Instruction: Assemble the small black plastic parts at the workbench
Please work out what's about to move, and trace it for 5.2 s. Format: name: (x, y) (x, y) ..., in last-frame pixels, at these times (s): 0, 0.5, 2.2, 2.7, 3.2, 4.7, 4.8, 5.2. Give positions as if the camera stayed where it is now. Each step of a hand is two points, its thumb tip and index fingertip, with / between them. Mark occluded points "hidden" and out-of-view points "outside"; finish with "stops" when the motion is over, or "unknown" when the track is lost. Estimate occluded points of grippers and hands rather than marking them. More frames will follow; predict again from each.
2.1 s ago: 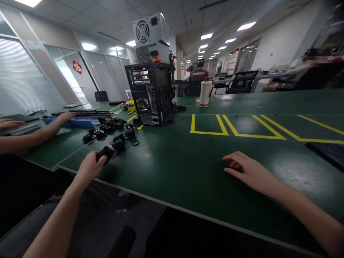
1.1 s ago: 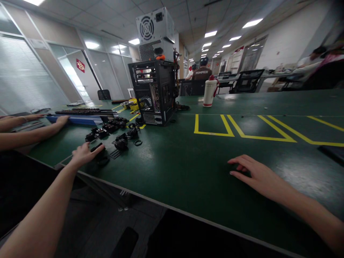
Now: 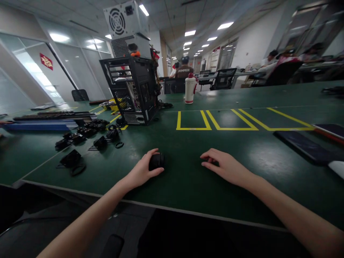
black plastic socket with metal pins: (156, 161) (192, 163) (114, 114) (118, 118) (122, 122) (135, 122) stops
left hand: (162, 169)/(159, 150) (195, 175)/(193, 149) (118, 119)/(116, 113) unknown
right hand: (205, 164)/(201, 160) (201, 174)/(197, 162) unknown

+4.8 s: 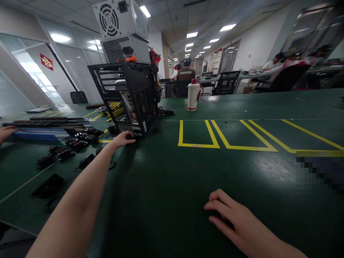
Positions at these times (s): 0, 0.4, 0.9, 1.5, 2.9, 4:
black plastic socket with metal pins: (130, 136) (132, 135) (131, 135) (132, 145) (137, 149) (141, 149)
left hand: (134, 141)/(134, 136) (136, 139)/(136, 133) (137, 138)/(131, 136) (135, 150)/(132, 138) (137, 142)/(135, 144) (137, 142)/(136, 146)
right hand: (216, 218)/(206, 212) (216, 218)/(205, 211) (216, 218)/(206, 211) (215, 219)/(205, 211) (189, 205)/(183, 192) (139, 156)/(147, 139)

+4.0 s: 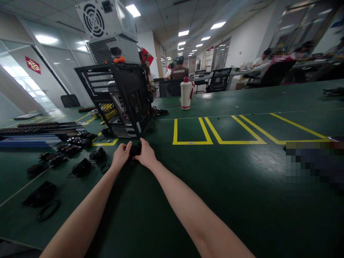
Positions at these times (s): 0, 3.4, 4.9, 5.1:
black plastic socket with metal pins: (42, 194) (39, 169) (204, 189) (205, 190)
black plastic socket with metal pins: (135, 150) (107, 138) stops
left hand: (131, 143)/(130, 147) (51, 172)/(45, 175) (82, 198)/(74, 188) unknown
right hand: (133, 157)/(140, 139) (229, 218)/(216, 200) (209, 206)/(206, 174) (208, 206)/(205, 174)

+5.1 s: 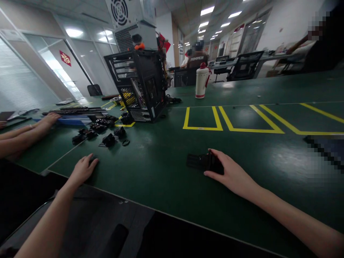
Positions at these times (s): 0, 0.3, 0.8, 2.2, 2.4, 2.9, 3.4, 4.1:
black plastic socket with metal pins: (207, 163) (207, 163) (221, 159) (210, 165) (211, 167) (208, 163) (174, 169) (124, 167)
black plastic ring nut: hidden (120, 150) hidden (226, 163) (227, 163) (220, 165) (169, 157) (125, 151)
right hand: (208, 171)/(209, 149) (209, 173)/(210, 149) (224, 171)/(218, 165) (225, 165)/(220, 153) (225, 164)/(221, 150) (219, 167)/(212, 156) (186, 172)/(178, 161) (129, 147)/(127, 147)

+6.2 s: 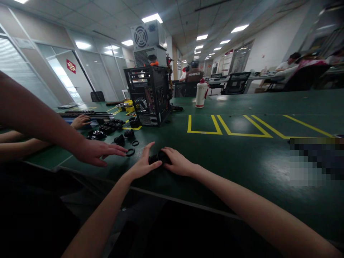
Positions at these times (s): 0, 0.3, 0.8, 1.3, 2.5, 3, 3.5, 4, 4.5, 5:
black plastic socket with metal pins: (155, 159) (156, 161) (155, 160) (155, 160) (163, 159) (215, 151) (217, 151) (213, 151) stops
left hand: (158, 161)/(154, 143) (136, 154)/(139, 149) (139, 144)/(140, 142) (133, 151)/(130, 148) (165, 157)/(164, 151) (215, 148)/(212, 140) (223, 161)/(217, 137) (221, 163)/(211, 136) (218, 160)/(207, 152) (218, 159)/(207, 151)
right hand: (165, 164)/(161, 150) (167, 166)/(163, 155) (176, 170)/(171, 161) (180, 170)/(174, 164) (167, 171)/(162, 153) (218, 156)/(216, 147) (223, 157)/(222, 148) (220, 155)/(217, 145) stops

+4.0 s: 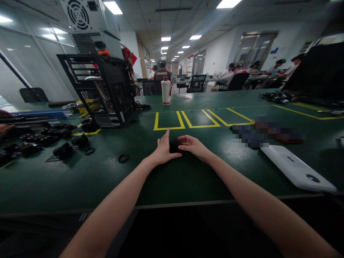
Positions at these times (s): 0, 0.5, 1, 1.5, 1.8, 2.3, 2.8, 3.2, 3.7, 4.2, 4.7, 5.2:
left hand: (181, 156)/(171, 131) (178, 153)/(169, 147) (179, 153)/(169, 146) (179, 153)/(170, 148) stops

